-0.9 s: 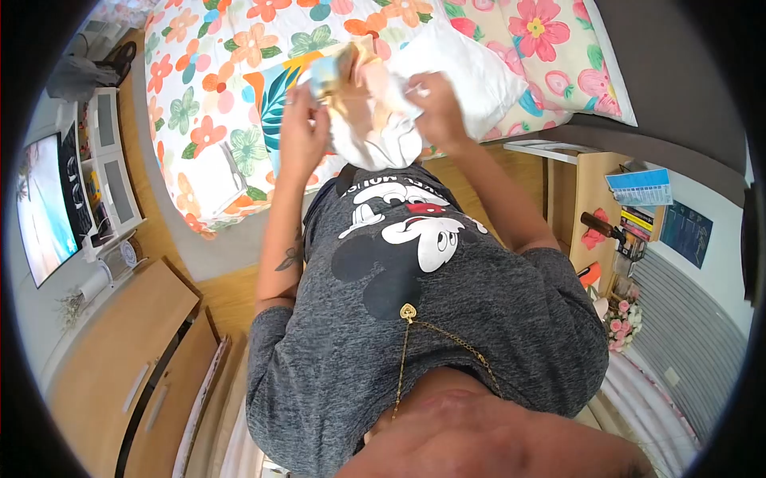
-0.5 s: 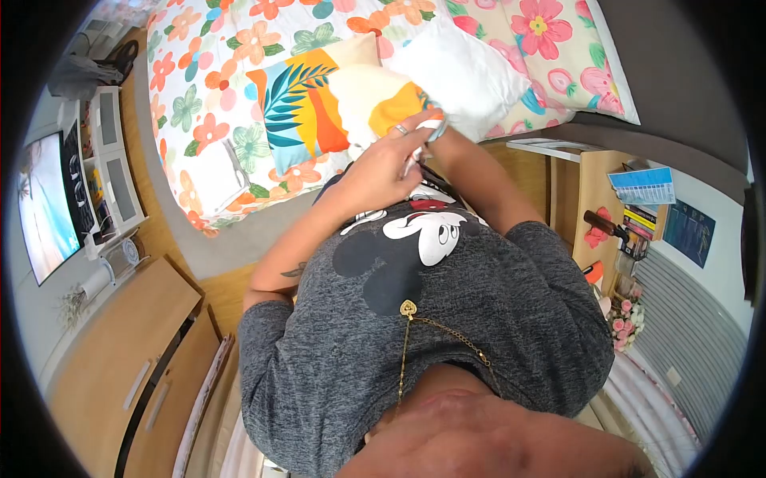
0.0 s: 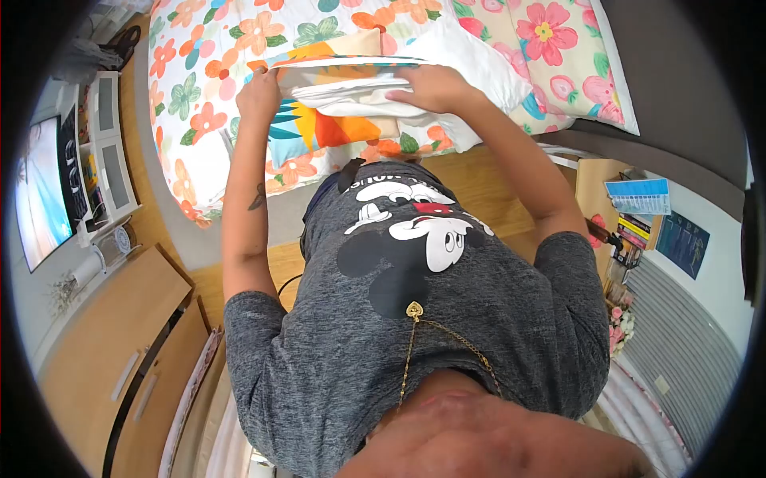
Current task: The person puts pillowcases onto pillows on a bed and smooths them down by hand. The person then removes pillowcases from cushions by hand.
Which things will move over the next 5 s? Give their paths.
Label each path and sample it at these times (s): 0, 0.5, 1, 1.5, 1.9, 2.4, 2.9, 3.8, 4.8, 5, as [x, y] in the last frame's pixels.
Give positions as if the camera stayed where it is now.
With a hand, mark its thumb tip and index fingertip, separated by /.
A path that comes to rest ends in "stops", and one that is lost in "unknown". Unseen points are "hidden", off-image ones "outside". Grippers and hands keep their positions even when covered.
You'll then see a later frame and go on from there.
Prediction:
leaf-print pillowcase with white back: [349, 86] [396, 81] [454, 52] [501, 61] [490, 66] [455, 82] [448, 80] [163, 134] [206, 169] [206, 169]
cushion in leaf-and-sun print cover: [326, 123] [326, 123] [326, 123] [326, 123] [326, 123] [326, 123] [326, 123] [326, 123] [234, 69] [219, 47]
left hand: [275, 74]/[273, 64] [231, 56]/[231, 45] outside outside outside [389, 87]/[376, 86] [446, 92]/[445, 96] [125, 168]/[127, 162] [284, 102]/[278, 93] [282, 111]/[278, 91]
right hand: [402, 96]/[411, 81] [546, 106]/[553, 92] [621, 101]/[631, 93] [629, 111]/[631, 95] [566, 70]/[567, 64] [499, 135]/[496, 131] [468, 63]/[468, 60] [177, 102]/[180, 106] [360, 87]/[370, 77] [362, 1]/outside

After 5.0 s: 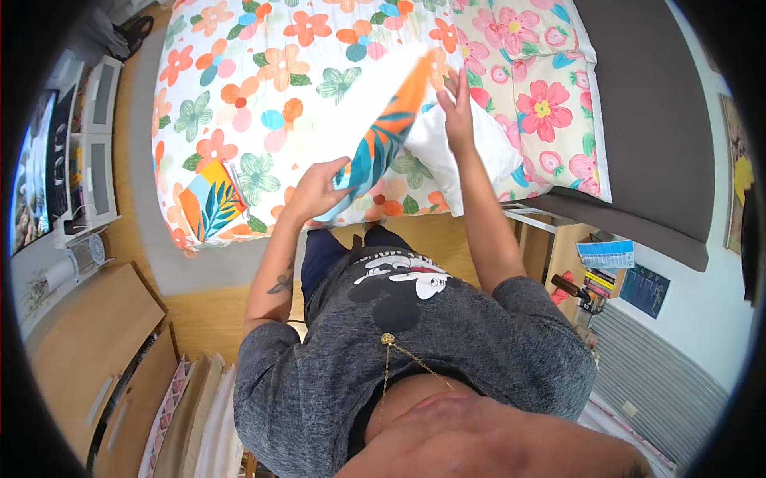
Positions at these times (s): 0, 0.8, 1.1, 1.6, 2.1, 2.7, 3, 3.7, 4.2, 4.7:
cushion in leaf-and-sun print cover: [369, 134] [313, 196] [317, 197] [323, 196] [328, 195] [360, 184] [356, 185] [346, 191] [353, 161] [339, 142]
left hand: [346, 182]/[344, 160] [367, 211]/[368, 202] [375, 210]/[373, 205] [361, 202]/[358, 199] [341, 204]/[340, 205] [290, 188]/[287, 189] [297, 193]/[294, 196] [276, 202]/[277, 197] [354, 209]/[342, 200] [318, 243]/[316, 237]
right hand: [435, 90]/[449, 73] [369, 174]/[372, 184] [382, 181]/[382, 190] [380, 207]/[379, 198] [388, 212]/[388, 205] [391, 197]/[377, 192] [356, 188]/[344, 183] [358, 206]/[354, 193] [358, 128]/[336, 141] [430, 17]/[408, 22]

